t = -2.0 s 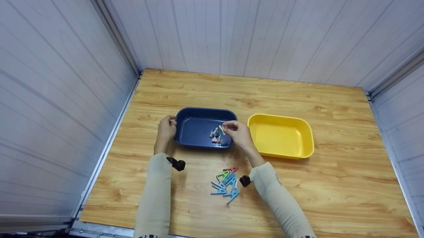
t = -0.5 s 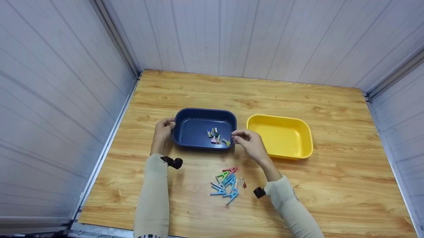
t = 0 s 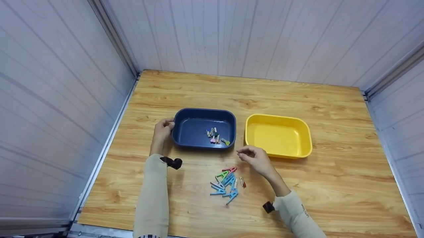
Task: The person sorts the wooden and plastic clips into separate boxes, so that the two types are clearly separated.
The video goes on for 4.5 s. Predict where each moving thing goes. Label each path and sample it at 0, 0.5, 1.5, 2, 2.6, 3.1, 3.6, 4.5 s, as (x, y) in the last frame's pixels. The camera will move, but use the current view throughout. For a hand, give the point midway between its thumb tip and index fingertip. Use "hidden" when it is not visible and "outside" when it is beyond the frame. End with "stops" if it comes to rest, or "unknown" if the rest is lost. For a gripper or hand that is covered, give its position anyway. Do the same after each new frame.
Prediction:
wooden clip with red decoration: (242, 182) (242, 182) (241, 181) (241, 181) (241, 181) (241, 180) (241, 179) (239, 172)
right hand: (237, 152) (238, 164) (240, 178) (240, 179) (241, 179) (240, 177) (239, 174) (237, 167)

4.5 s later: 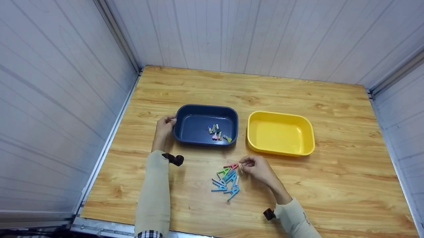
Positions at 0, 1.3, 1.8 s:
wooden clip with red decoration: (241, 169) (229, 144) (225, 134)
right hand: (239, 164) (228, 141) (224, 129)

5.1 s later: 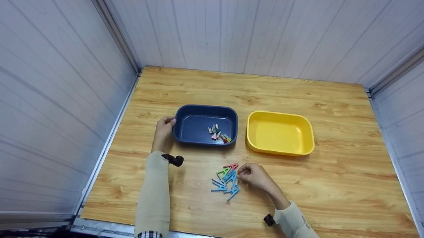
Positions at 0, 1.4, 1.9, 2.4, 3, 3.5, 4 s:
wooden clip with blue decoration: (237, 181) (239, 177) (239, 177) (240, 178) (240, 175) (239, 168) (236, 161)
right hand: (236, 174) (236, 175) (238, 175) (239, 174) (238, 170) (238, 163) (235, 155)

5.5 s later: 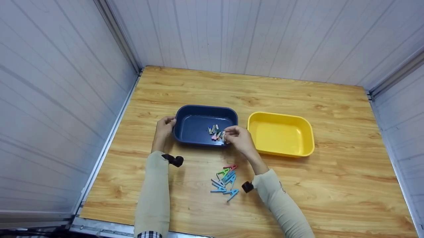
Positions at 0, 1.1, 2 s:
wooden clip with blue decoration: (224, 136) (218, 130) (216, 133)
right hand: (222, 132) (218, 124) (216, 124)

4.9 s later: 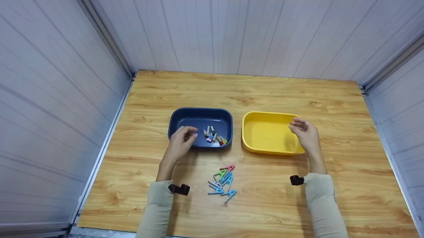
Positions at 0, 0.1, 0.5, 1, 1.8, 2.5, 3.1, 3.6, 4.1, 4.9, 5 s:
red plastic clip: (229, 168) (229, 168) (229, 168) (229, 168) (230, 167) (229, 167) (230, 160) (235, 156) (244, 146) (252, 133) (252, 133)
left hand: (195, 132) (196, 133) (203, 140) (217, 153) (230, 164) (230, 166) (230, 159) (234, 154) (242, 145) (251, 132) (251, 132)
right hand: (290, 121) (293, 122) (304, 125) (306, 132) stops

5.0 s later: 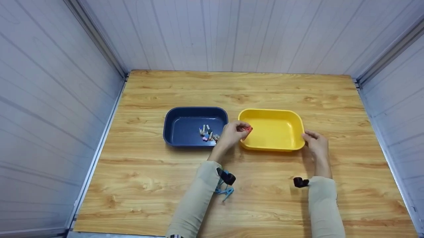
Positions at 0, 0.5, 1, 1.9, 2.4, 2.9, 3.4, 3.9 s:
red plastic clip: (248, 130) (249, 127) (250, 126) (257, 133) stops
left hand: (247, 129) (249, 125) (250, 124) (249, 124) (246, 131) (240, 140) (232, 160) (226, 169)

